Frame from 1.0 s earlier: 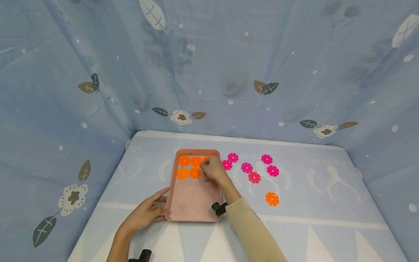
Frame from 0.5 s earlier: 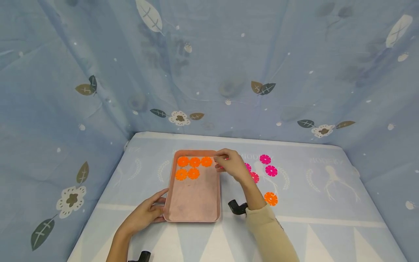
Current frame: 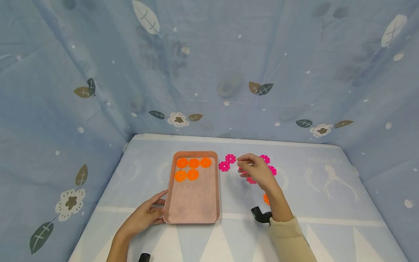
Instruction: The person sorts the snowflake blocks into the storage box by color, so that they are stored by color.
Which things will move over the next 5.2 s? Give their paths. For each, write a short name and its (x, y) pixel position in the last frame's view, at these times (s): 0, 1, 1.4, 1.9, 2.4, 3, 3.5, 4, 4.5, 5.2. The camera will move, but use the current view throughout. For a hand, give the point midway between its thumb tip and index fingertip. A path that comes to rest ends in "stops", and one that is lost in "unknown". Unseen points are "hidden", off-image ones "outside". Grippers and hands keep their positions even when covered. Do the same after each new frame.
orange snowflake block: (268, 199) (268, 199) (270, 198) (270, 198) (270, 198) (269, 198) (253, 184) (233, 170) (213, 161) (206, 171)
right hand: (236, 162) (273, 186) (270, 197) (269, 199) (271, 198) (272, 195) (257, 182) (237, 167) (216, 159) (206, 166)

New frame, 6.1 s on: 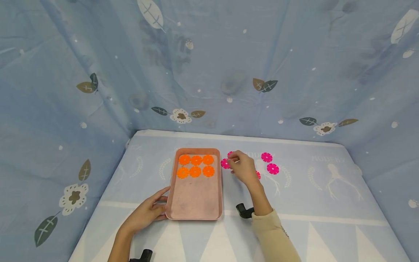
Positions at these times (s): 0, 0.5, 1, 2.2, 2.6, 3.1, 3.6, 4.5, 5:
coral pink snowflake block: (257, 175) (257, 175) (257, 175) (254, 174) (254, 175) (255, 176) (254, 176) (217, 164) (193, 166)
right hand: (226, 159) (243, 164) (255, 168) (254, 176) (256, 175) (257, 174) (256, 171) (218, 159) (194, 161)

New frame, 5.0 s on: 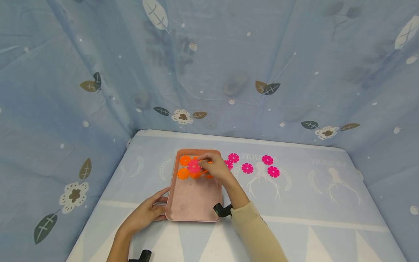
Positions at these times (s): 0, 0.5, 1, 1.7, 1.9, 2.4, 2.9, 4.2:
coral pink snowflake block: (194, 167) (182, 180) (182, 186) stops
right hand: (195, 162) (183, 176) (183, 182) (190, 179) (198, 175) (221, 172) (246, 172) (274, 171)

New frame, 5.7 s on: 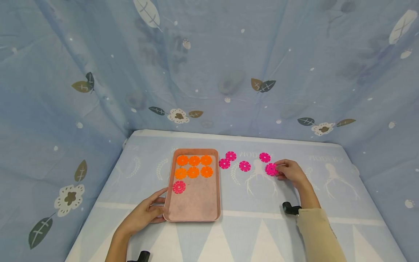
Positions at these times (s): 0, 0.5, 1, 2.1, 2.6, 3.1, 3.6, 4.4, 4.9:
magenta snowflake block: (271, 170) (263, 168) (251, 167) (204, 164) (189, 173) (192, 185) stops
right hand: (274, 166) (266, 164) (253, 163) (206, 160) (189, 169) (191, 180) (195, 178) (225, 164) (239, 164)

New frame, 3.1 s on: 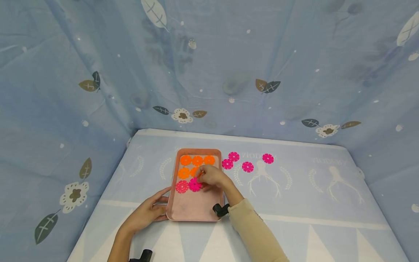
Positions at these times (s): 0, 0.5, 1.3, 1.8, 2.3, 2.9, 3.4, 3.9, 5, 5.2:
right hand: (194, 180) (198, 178) (228, 164) (242, 165) (249, 164) (248, 167) (250, 166) (251, 166) (246, 162) (242, 160)

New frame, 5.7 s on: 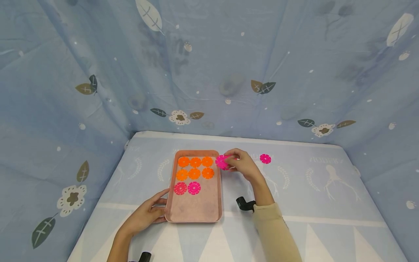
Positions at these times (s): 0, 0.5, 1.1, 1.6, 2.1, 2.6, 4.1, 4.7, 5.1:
magenta snowflake block: (223, 162) (205, 168) (204, 183) (208, 187) stops
right hand: (223, 159) (206, 165) (203, 177) (205, 179) (212, 169) (230, 168) (266, 158) (268, 158) (269, 156)

